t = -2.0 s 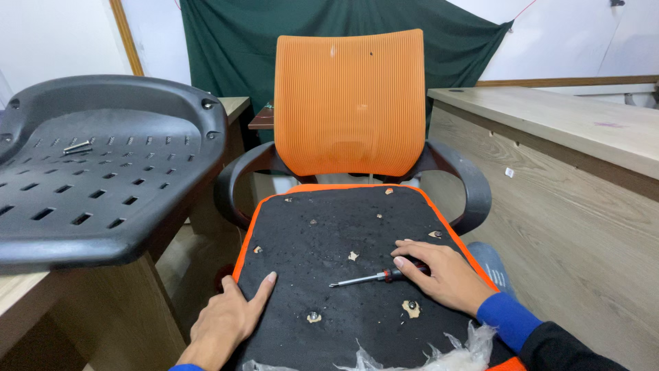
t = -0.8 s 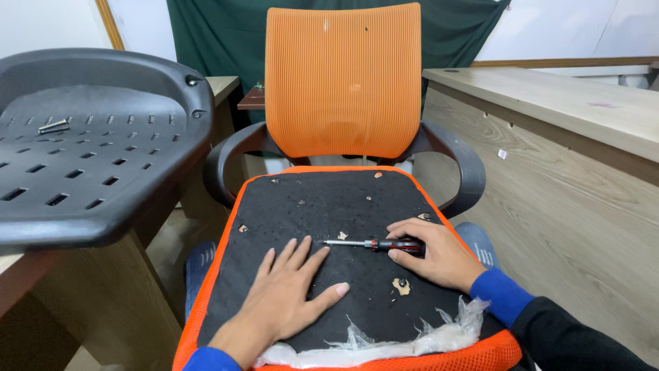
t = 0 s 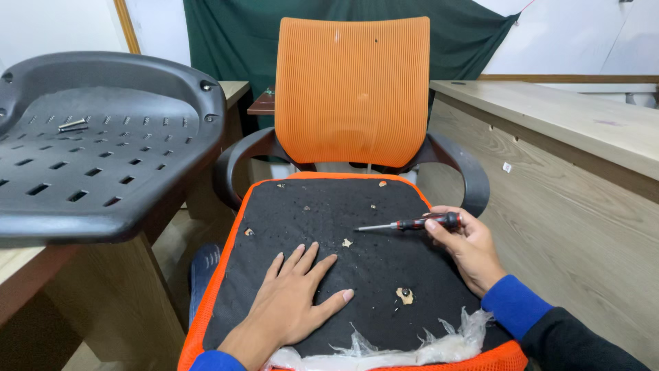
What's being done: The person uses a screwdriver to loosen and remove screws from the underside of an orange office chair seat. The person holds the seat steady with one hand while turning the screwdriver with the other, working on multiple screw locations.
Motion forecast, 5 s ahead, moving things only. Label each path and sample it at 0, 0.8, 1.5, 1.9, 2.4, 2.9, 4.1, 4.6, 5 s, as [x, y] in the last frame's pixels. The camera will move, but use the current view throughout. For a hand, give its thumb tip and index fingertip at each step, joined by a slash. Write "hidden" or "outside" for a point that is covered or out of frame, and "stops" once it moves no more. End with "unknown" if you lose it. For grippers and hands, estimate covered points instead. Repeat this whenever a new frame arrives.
screwdriver with red and black handle: [410, 224] [450, 225] [428, 226] [433, 226] [425, 227] [426, 223] [421, 226] stops
left hand: [348, 295]/[329, 256] [393, 310]/[391, 284] [412, 298]/[404, 285] [401, 294]/[405, 285] [397, 295]/[403, 286] [388, 310]/[386, 279] [347, 293]/[334, 255] stops
right hand: [431, 224]/[431, 212] [489, 165]/[447, 176] [460, 166]/[427, 187] [467, 163]/[432, 187] [451, 171]/[426, 180] [459, 160]/[424, 178] [452, 168]/[418, 192] [448, 170]/[409, 191] [446, 166]/[412, 196]

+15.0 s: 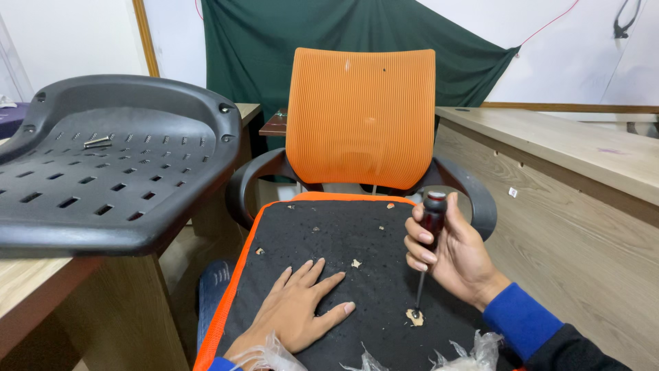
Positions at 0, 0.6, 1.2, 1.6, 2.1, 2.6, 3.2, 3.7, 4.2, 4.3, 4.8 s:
left hand: [351, 308]/[338, 276] [351, 308]/[338, 275] [350, 308]/[338, 274] [351, 307]/[338, 275] [350, 307]/[338, 275] [351, 307]/[338, 275] [350, 308]/[339, 275] [349, 308]/[338, 275] [365, 295]/[340, 261] [371, 292]/[346, 257] [368, 308]/[349, 271]

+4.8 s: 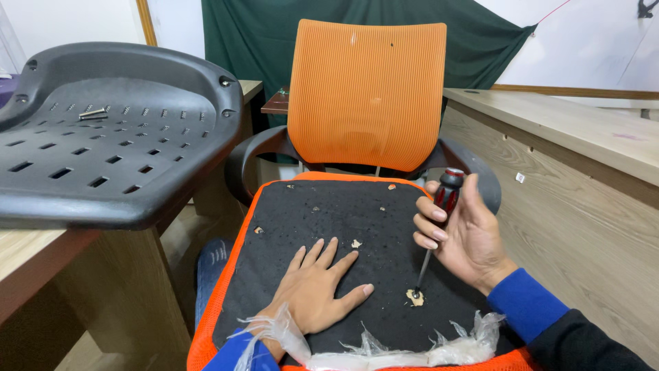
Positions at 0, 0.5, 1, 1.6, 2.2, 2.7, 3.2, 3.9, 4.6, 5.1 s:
right hand: [477, 175]/[437, 198] [465, 166]/[439, 200] [471, 174]/[437, 202] [472, 176]/[438, 201] [472, 176]/[437, 201] [469, 173]/[436, 200] [468, 180]/[436, 201] [475, 190]/[433, 205] [460, 187]/[427, 199] [463, 192]/[431, 201]

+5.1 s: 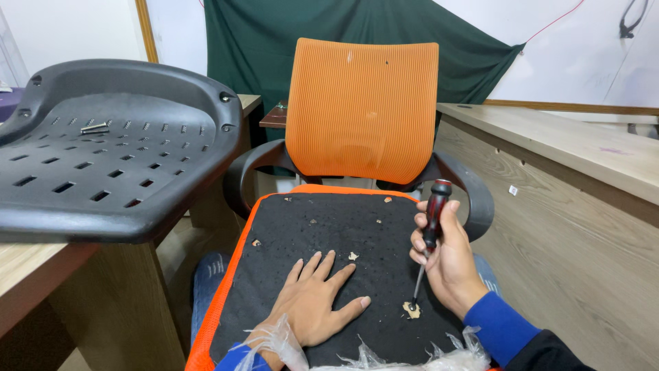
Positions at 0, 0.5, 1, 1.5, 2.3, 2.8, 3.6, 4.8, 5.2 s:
screwdriver with red and black handle: [429, 237] [425, 239] [449, 241] [454, 244] [438, 244] stops
left hand: [365, 302]/[349, 267] [365, 302]/[348, 267] [366, 305]/[356, 273] [406, 328]/[410, 301] [403, 327]/[401, 295] [362, 296]/[349, 262] stops
right hand: [458, 203]/[427, 212] [451, 202]/[413, 211] [487, 209]/[453, 198] [493, 206]/[456, 213] [469, 208]/[438, 210] [467, 204]/[427, 208] [467, 197]/[429, 211] [469, 203]/[431, 211] [474, 202]/[431, 210]

